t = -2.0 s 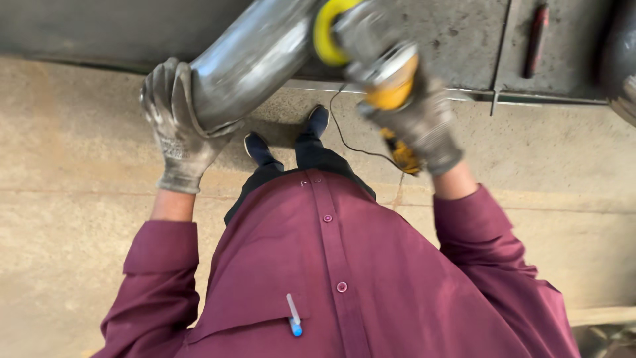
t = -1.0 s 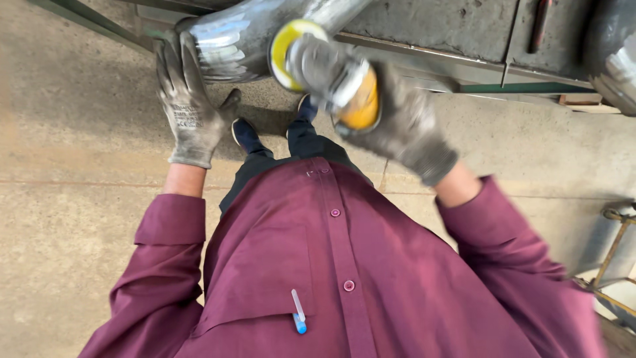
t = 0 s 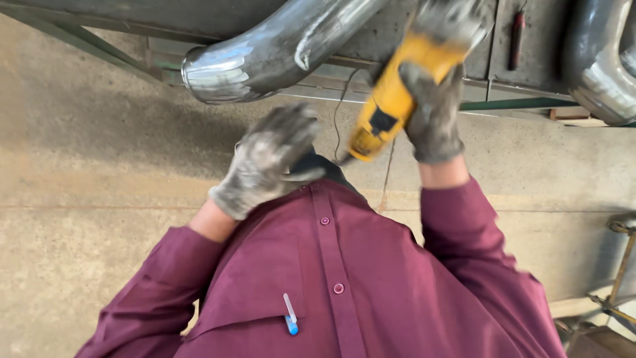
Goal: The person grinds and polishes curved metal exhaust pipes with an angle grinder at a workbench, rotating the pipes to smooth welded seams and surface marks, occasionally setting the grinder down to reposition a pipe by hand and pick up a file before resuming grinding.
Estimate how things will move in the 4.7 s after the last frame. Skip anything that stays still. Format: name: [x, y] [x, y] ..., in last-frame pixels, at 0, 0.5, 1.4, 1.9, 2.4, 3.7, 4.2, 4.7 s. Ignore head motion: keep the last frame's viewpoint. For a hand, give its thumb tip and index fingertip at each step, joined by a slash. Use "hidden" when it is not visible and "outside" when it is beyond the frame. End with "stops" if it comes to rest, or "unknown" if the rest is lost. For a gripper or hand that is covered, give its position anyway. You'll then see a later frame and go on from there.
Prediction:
yellow angle grinder: [415, 72] [279, 66] outside outside outside stops
curved steel exhaust pipe: [298, 38] [298, 38] [298, 38] [298, 38] [298, 38] outside outside [311, 38]
left hand: [317, 170]/[311, 123] [255, 174]/[254, 135] outside outside [148, 37]/[93, 12] [135, 106]/[142, 39] [98, 138]/[85, 70] outside
right hand: [415, 77]/[408, 52] [304, 33]/[251, 21] [407, 168]/[407, 156] [390, 153]/[392, 142] [480, 27]/[485, 14] unknown

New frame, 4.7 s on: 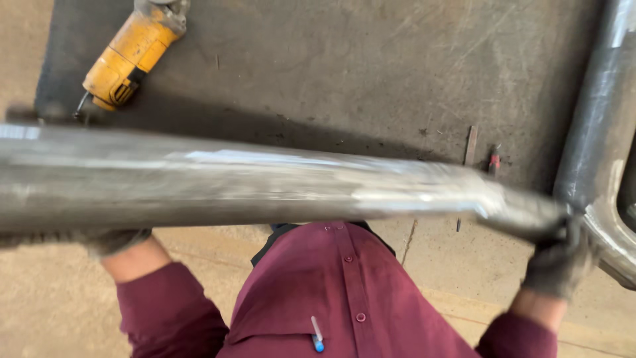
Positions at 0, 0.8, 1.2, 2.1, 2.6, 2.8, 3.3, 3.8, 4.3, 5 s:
yellow angle grinder: [134, 48] [134, 48] [134, 48] [134, 48] [134, 48] [134, 48] [138, 33] [292, 241] [352, 296] [305, 235]
curved steel exhaust pipe: [248, 184] [386, 176] [394, 122] [365, 137] [302, 144] [297, 143] stops
left hand: [14, 205]/[6, 134] [379, 47]/[342, 8] [398, 155]/[409, 118] [355, 181]/[366, 144] [278, 174]/[286, 139] [199, 107]/[175, 64] [150, 75]/[124, 34] [239, 286]/[281, 225] [299, 277]/[313, 249] [271, 134]/[296, 113]
right hand: [564, 231]/[563, 222] outside [493, 318]/[495, 302] [383, 219]/[385, 206] [361, 232]/[360, 221] [365, 241]/[367, 229] [310, 251]/[318, 241] [253, 256]/[303, 227] [334, 287]/[363, 287] [281, 233]/[320, 220]

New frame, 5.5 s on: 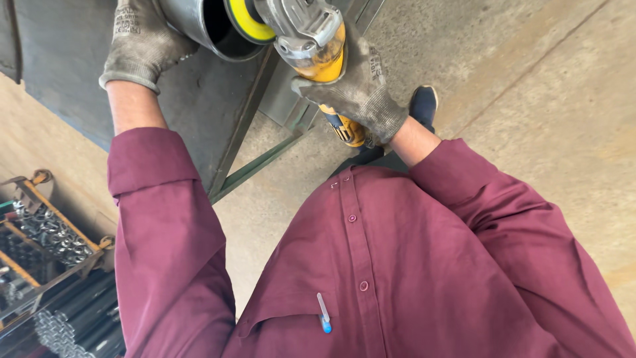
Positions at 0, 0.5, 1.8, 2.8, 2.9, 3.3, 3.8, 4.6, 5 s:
yellow angle grinder: [318, 55] [295, 68] [304, 86] [313, 74] [322, 66] [319, 74] [326, 72] [333, 48] [294, 31]
curved steel exhaust pipe: [204, 20] [189, 11] [205, 34] [196, 37] [203, 39] [200, 37] [197, 34] [202, 31] [178, 22]
left hand: [197, 42]/[175, 0] [199, 39]/[178, 6] [189, 51]/[178, 29] [187, 49]/[173, 25] [188, 52]/[173, 33] [194, 54]/[169, 15] [203, 54]/outside [201, 51]/outside [196, 46]/outside
right hand: [296, 89]/[315, 22] [282, 118]/[296, 46] [305, 134]/[321, 66] [304, 123]/[319, 63] [314, 116]/[331, 53] [314, 124]/[318, 69] [315, 122]/[323, 69] [316, 98]/[338, 34] [272, 102]/[288, 23]

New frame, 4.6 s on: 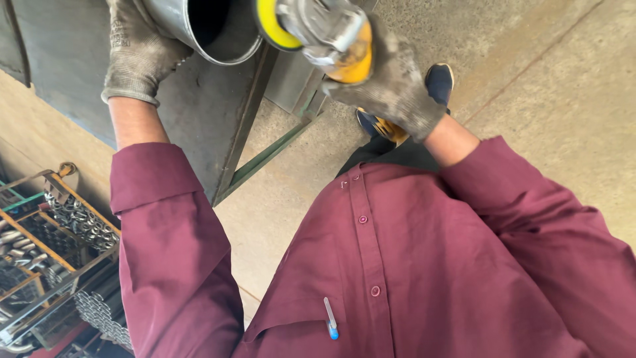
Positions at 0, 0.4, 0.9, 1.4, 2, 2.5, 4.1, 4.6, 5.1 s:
yellow angle grinder: [340, 48] [283, 45] [321, 29] [338, 31] [335, 62] [296, 102] [114, 120] [65, 115] [60, 99]
curved steel exhaust pipe: [201, 22] [174, 13] [194, 16] [198, 18] [194, 23] [191, 29] outside outside outside
left hand: [202, 42]/outside [196, 38]/outside [195, 42]/outside [203, 35]/outside [191, 42]/outside [192, 47]/outside [167, 130]/[118, 133] [173, 118]/[91, 107] outside
right hand: [325, 90]/[347, 18] [278, 98]/[291, 11] [305, 75]/outside [321, 87]/[334, 10] [313, 111]/[320, 44] [291, 151]/[292, 77] [390, 7]/outside outside unknown

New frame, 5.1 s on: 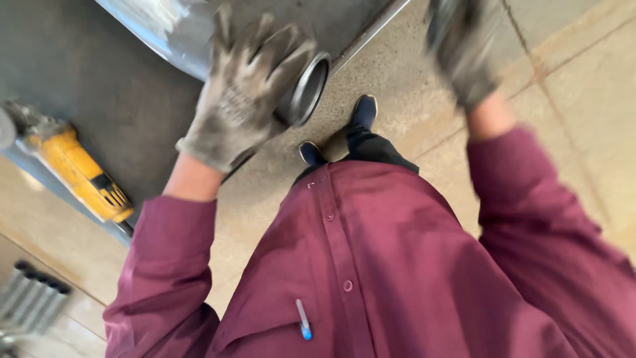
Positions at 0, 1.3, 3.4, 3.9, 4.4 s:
curved steel exhaust pipe: [174, 30] [327, 86] outside outside outside
left hand: [285, 103]/[301, 51] [303, 81]/[302, 82] [341, 54]/outside [319, 69]/outside [325, 47]/outside

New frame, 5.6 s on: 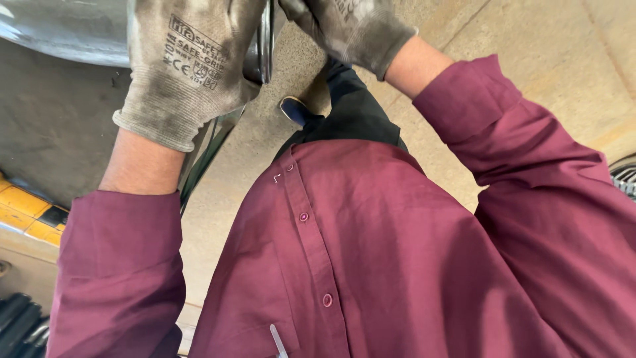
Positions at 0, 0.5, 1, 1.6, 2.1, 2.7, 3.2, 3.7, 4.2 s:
curved steel exhaust pipe: [70, 28] [67, 55] [73, 77] [53, 57] [146, 12] [103, 27] [80, 68] [73, 154] [117, 129]
red-handled deburring tool: hidden hidden [286, 89] [283, 88] outside outside stops
flat metal file: hidden hidden hidden hidden hidden outside outside [100, 97] [90, 109]
left hand: [230, 65]/outside [233, 84]/[241, 11] [226, 93]/[221, 30] [244, 88]/[212, 6] [92, 14]/outside [138, 32]/outside [260, 123]/[161, 73] [196, 184]/[159, 158] [235, 137]/[217, 121]

